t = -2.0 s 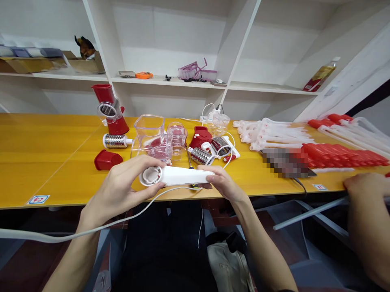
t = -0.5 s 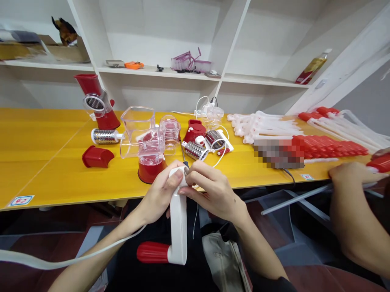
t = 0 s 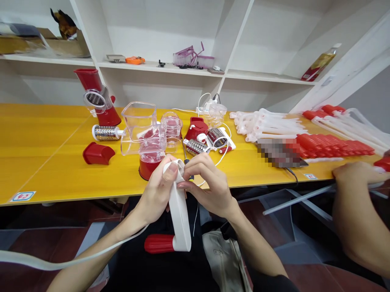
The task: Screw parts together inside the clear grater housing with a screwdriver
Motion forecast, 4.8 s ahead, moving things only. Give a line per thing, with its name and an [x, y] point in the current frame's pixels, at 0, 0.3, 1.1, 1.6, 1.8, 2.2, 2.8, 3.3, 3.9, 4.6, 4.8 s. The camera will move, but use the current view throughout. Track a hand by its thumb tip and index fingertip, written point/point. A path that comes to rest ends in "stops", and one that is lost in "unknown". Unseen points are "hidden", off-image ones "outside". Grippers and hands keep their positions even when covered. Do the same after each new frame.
white crank handle with red grip: [179, 211] [180, 211] [177, 187] [84, 173] [68, 172] [90, 175] [114, 163] [118, 165] [116, 164] [112, 166] [112, 166]
white handle cover strip: [181, 217] [182, 218] [208, 173] [170, 205] [163, 219] [143, 201] [111, 178] [129, 170] [120, 169] stops
left hand: [179, 160]/[176, 175] [174, 160]/[174, 175] [159, 153]/[160, 157] [23, 171]/[63, 162] [30, 182]/[47, 175] [91, 186]/[72, 187] [112, 172]/[103, 166] [112, 171]/[109, 166] [107, 170]/[108, 166] [164, 163]/[146, 150] [161, 163]/[149, 151]
right hand: [180, 183]/[187, 175] [180, 184]/[188, 174] [219, 150]/[214, 150] [165, 173]/[162, 176] [154, 192]/[156, 191] [144, 181]/[152, 178] [133, 188]/[135, 174] [125, 195]/[123, 179] [139, 203]/[131, 189] [162, 166]/[164, 152] [164, 168]/[165, 155]

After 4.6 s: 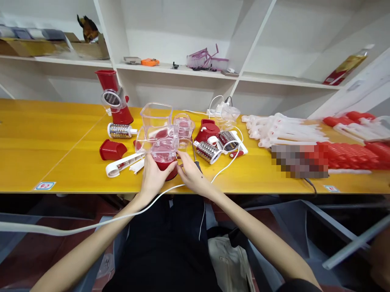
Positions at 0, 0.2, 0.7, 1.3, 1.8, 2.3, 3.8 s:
large clear grater housing: [159, 132] [161, 131] [159, 133] [162, 134] [176, 121] [147, 127] [106, 141]
round red suction base: [166, 169] [166, 169] [164, 170] [165, 172] [166, 168] [160, 176] [160, 176]
left hand: [175, 163]/[158, 150] [172, 163]/[161, 151] [171, 164]/[159, 151] [168, 169]/[162, 150] [175, 172]/[163, 148] [128, 162]/[138, 146] [104, 169]/[111, 149]
right hand: [173, 166]/[175, 152] [175, 168]/[176, 156] [177, 163]/[181, 146] [154, 151]/[171, 129] [172, 145]/[186, 117] [150, 155]/[164, 124] [178, 137]/[174, 118]

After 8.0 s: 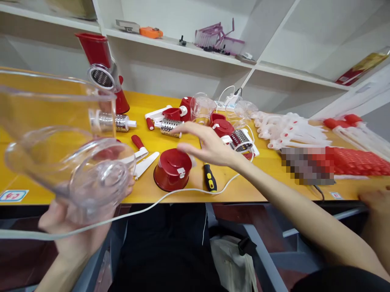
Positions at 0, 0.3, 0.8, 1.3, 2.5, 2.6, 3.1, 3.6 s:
large clear grater housing: [67, 150] [107, 138] [147, 143] [153, 150] [174, 157] stops
round red suction base: [173, 170] [176, 169] [199, 154] [203, 156] [210, 158] stops
black and yellow screwdriver: [209, 176] [209, 176] [209, 176] [209, 176] [221, 167] [229, 165] [274, 178] [295, 187]
red food pusher: hidden [101, 162] [101, 162] [101, 162] [101, 162] [101, 162] [100, 156] [104, 149]
left hand: [62, 191]/[100, 165] [98, 176]/[120, 159] [145, 162]/[134, 146] [163, 149]/[149, 126] [185, 171]/[171, 148] [184, 171]/[173, 149] [117, 153]/[98, 132] [112, 154]/[99, 137]
right hand: [177, 148]/[171, 132] [175, 181]/[165, 154] [197, 161]/[194, 138] [200, 156]/[198, 137] [220, 174]/[225, 166] [227, 171]/[232, 164] [276, 182]/[278, 174] [316, 192]/[307, 185]

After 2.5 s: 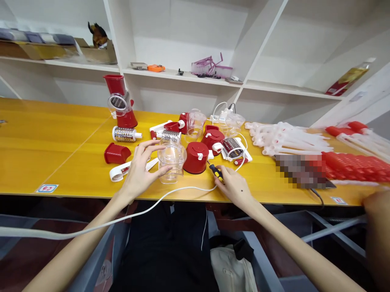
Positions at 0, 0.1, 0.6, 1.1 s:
black and yellow screwdriver: [216, 171] [222, 169] [261, 179] [280, 186]
left hand: [173, 165]/[165, 149] [173, 166]/[166, 150] [126, 154]/[113, 140] [122, 156]/[113, 144]
right hand: [212, 176]/[219, 170] [218, 173]/[225, 168] [257, 179]/[264, 175] [293, 188]/[291, 184]

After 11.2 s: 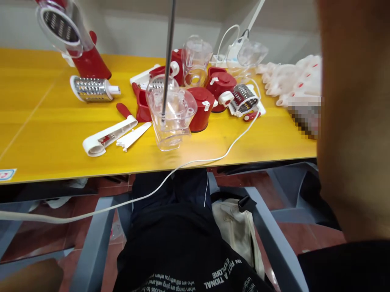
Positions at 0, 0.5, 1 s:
large clear grater housing: [170, 114] [178, 121] [175, 121]

